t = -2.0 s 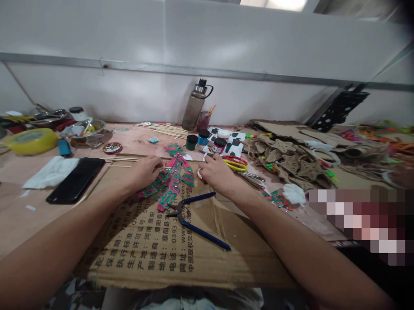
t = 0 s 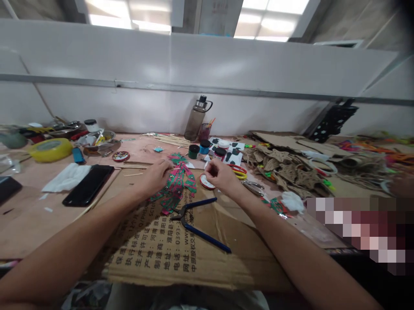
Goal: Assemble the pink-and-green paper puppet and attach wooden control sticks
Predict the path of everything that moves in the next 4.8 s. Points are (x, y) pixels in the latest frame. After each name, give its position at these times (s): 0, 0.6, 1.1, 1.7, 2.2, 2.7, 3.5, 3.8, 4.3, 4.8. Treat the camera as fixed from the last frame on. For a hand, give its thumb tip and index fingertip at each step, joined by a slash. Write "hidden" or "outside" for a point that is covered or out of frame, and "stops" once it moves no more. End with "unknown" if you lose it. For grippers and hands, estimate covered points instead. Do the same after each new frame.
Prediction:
small white strip: (207, 166) (189, 161) (191, 163) stops
left hand: (170, 170)/(173, 172) (187, 163)/(184, 170) (194, 167)/(191, 173) (188, 166)/(187, 172) (191, 164)/(194, 168) (191, 168)/(196, 169) stops
right hand: (206, 175)/(207, 172) (191, 164)/(189, 159) (195, 169)/(193, 161) (192, 169)/(191, 168) (198, 168)/(199, 169) (198, 169)/(198, 170) (199, 172)/(198, 171) stops

